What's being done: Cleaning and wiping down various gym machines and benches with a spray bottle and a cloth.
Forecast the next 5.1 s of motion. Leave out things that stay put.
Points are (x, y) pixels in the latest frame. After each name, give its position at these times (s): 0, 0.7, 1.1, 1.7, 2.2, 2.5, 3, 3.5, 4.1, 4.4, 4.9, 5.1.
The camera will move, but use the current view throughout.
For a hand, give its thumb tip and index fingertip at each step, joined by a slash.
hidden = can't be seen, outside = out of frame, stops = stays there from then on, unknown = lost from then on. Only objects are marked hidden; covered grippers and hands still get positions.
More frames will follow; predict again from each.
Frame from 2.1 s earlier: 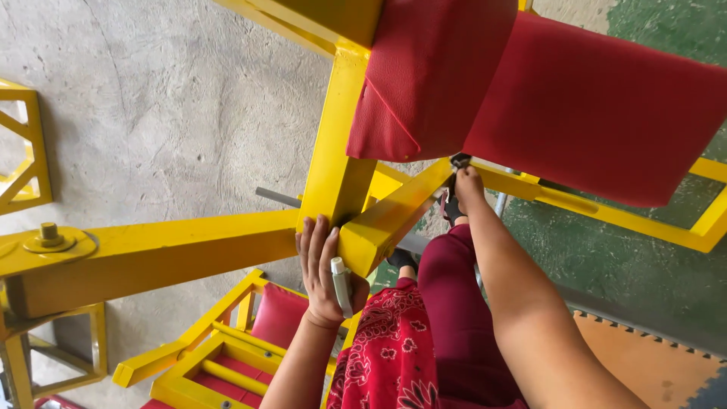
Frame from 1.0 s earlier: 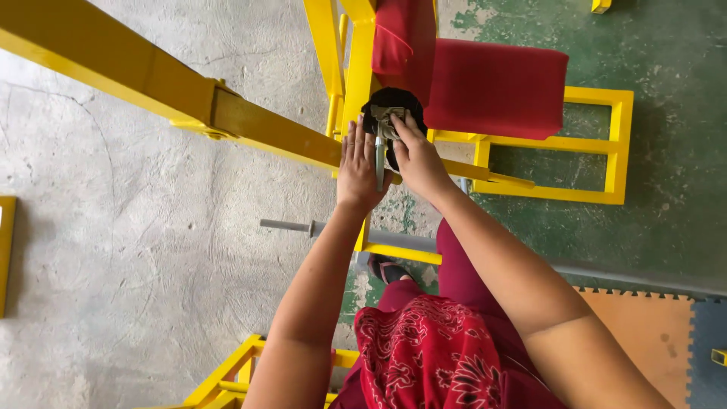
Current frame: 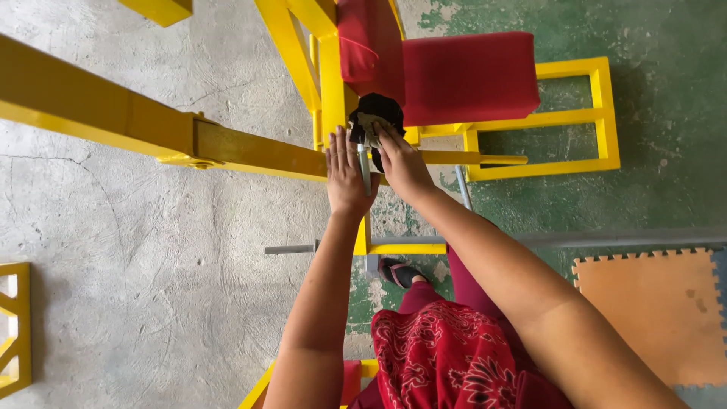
pale green spray bottle: (365, 170) (364, 177) (392, 216) (442, 247) (467, 200) (475, 161) (474, 139) (438, 160) (445, 209) (423, 204) (334, 190) (283, 159)
striped cloth with black edge: (376, 122) (385, 134) (424, 191) (451, 214) (511, 136) (483, 97) (536, 95) (484, 118) (454, 175) (430, 166) (293, 79) (248, 58)
left hand: (376, 172)/(347, 133) (375, 169)/(344, 128) (390, 215)/(387, 185) (450, 253)/(446, 236) (472, 207)/(475, 182) (479, 164)/(480, 140) (481, 143)/(482, 116) (445, 164)/(442, 139) (455, 211)/(447, 191) (433, 212)/(427, 192) (335, 184)/(329, 157) (279, 147)/(264, 113)
right hand: (381, 148)/(376, 123) (388, 154)/(381, 132) (436, 190)/(428, 188) (469, 224)/(457, 214) (515, 148)/(517, 143) (472, 110)/(472, 87) (526, 98)/(516, 80) (478, 135)/(474, 126) (473, 189)/(461, 179) (454, 187)/(442, 184) (315, 93)/(298, 65) (275, 88)/(245, 54)

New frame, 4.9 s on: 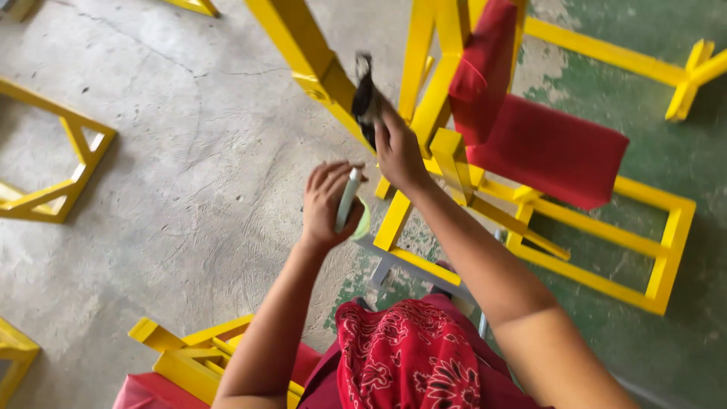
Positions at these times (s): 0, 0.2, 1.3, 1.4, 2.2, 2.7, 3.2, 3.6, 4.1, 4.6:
pale green spray bottle: (352, 209) (324, 162) (316, 126) (317, 126) (316, 117) (310, 109) (315, 119) (329, 129) (308, 156) (308, 241)
striped cloth with black edge: (366, 102) (338, 68) (385, 162) (383, 160) (415, 118) (424, 70) (409, 125) (411, 172) (397, 208) (372, 212)
left hand: (356, 204)/(363, 179) (326, 151)/(328, 118) (324, 99)/(315, 67) (327, 92)/(315, 63) (325, 93)/(317, 64) (317, 91)/(310, 60) (323, 97)/(319, 68) (340, 110)/(332, 87) (309, 150)/(307, 117) (314, 239)/(327, 219)
right hand: (378, 122)/(376, 93) (347, 101)/(338, 64) (395, 176)/(386, 162) (386, 166)/(381, 159) (392, 149)/(400, 131) (420, 83)/(427, 64) (389, 140)/(393, 132) (399, 184)/(402, 177) (390, 220)/(392, 210) (363, 226)/(366, 207)

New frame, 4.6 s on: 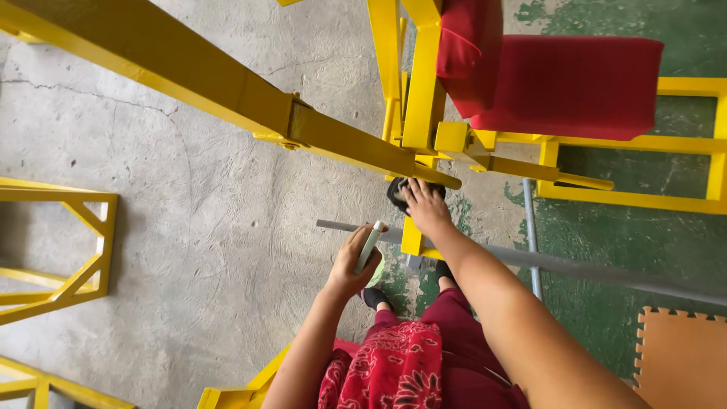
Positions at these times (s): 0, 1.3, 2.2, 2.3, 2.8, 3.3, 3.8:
pale green spray bottle: (370, 256) (383, 245) (376, 260) (384, 258) (410, 255) (404, 254) (393, 278)
striped cloth with black edge: (411, 192) (432, 190) (400, 205) (402, 213) (458, 228) (489, 249) (414, 235)
left hand: (375, 251)/(382, 227) (389, 246)/(393, 222) (384, 257)/(384, 243) (391, 255)/(392, 239) (422, 248)/(428, 234) (412, 253)/(420, 234) (411, 273)/(415, 249)
right hand: (407, 210)/(403, 189) (427, 203)/(430, 191) (404, 215)/(398, 207) (411, 227)/(402, 218) (460, 234)/(461, 227) (481, 256)/(480, 246) (431, 243)/(418, 228)

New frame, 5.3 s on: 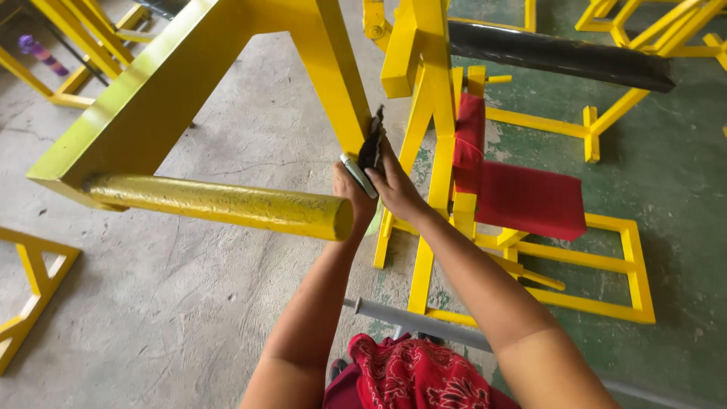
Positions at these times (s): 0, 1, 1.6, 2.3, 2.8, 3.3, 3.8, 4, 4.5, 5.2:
pale green spray bottle: (363, 193) (372, 184) (384, 177) (381, 193) (403, 225) (424, 179) (419, 176) (419, 175) (433, 122) (417, 116)
striped cloth with black edge: (373, 139) (380, 102) (337, 8) (391, 135) (446, 162) (455, 132) (412, 26) (408, 19) (441, 64) (461, 12)
left hand: (372, 169)/(351, 162) (386, 164)/(351, 154) (399, 157)/(367, 151) (390, 184)/(377, 158) (423, 212)/(425, 194) (438, 169)/(432, 153) (433, 156)/(425, 125) (433, 153)/(421, 124) (448, 107)/(442, 75) (426, 97)/(426, 76)
right hand: (369, 169)/(379, 131) (376, 114)/(377, 85) (331, 72)/(313, 17) (396, 169)/(379, 146) (467, 152)/(443, 150) (479, 124)/(456, 120) (392, 53)/(390, 38) (391, 39)/(389, 22) (464, 48)/(442, 51) (492, 3)/outside

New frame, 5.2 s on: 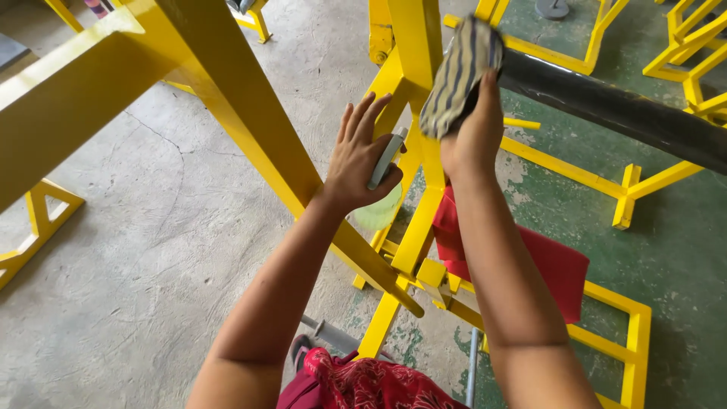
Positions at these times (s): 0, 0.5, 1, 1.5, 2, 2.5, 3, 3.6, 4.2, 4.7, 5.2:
pale green spray bottle: (379, 189) (383, 193) (382, 191) (382, 190) (382, 182) (381, 185) (379, 186) (384, 185) (380, 188) (388, 321) (246, 358)
striped cloth with black edge: (460, 77) (428, 35) (441, 148) (441, 140) (440, 119) (441, 174) (470, 187) (472, 150) (445, 202) (442, 261) (314, 328)
left hand: (394, 170)/(398, 146) (398, 180)/(385, 154) (398, 177)/(383, 151) (397, 177)/(387, 146) (397, 176)/(387, 145) (394, 177)/(383, 149) (395, 173)/(385, 147) (393, 173)/(388, 145) (392, 160)/(384, 137) (414, 308)/(416, 276) (276, 333)/(284, 306)
right hand: (493, 79)/(479, 58) (420, 46)/(441, 12) (433, 158)/(446, 135) (425, 162)/(415, 142) (424, 142)/(407, 121) (437, 183)/(457, 162) (452, 204)/(465, 182) (461, 160)/(467, 142) (439, 210)/(438, 207) (472, 259)/(442, 241) (316, 296)/(305, 286)

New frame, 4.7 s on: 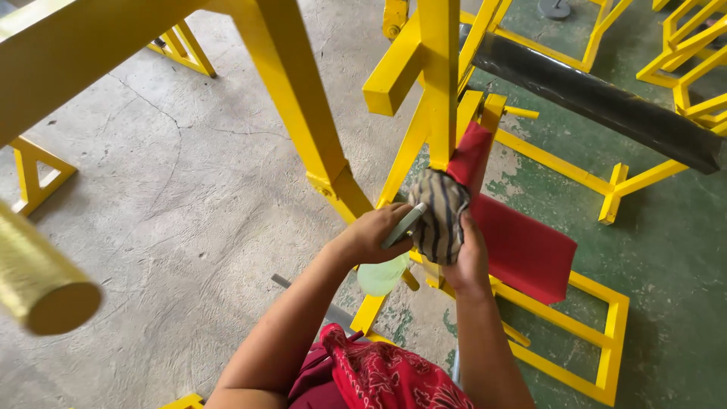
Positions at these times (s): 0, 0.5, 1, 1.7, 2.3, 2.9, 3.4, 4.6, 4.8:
pale green spray bottle: (387, 254) (260, 271) (150, 294) (111, 303) (105, 210) (117, 124) (113, 52) outside outside
striped cloth with black edge: (440, 215) (321, 257) (189, 250) (110, 248) (112, 152) (134, 75) (146, 44) outside outside
left hand: (412, 245)/(416, 219) (288, 254)/(299, 230) (179, 276)/(186, 262) (126, 284)/(127, 265) (123, 189)/(122, 182) (136, 115)/(140, 107) (120, 59)/(135, 51) outside outside
right hand: (466, 213)/(442, 198) (327, 227)/(316, 221) (190, 248)/(187, 236) (108, 242)/(101, 235) (111, 141)/(107, 140) (136, 66)/(136, 64) (145, 38)/(163, 35) outside outside

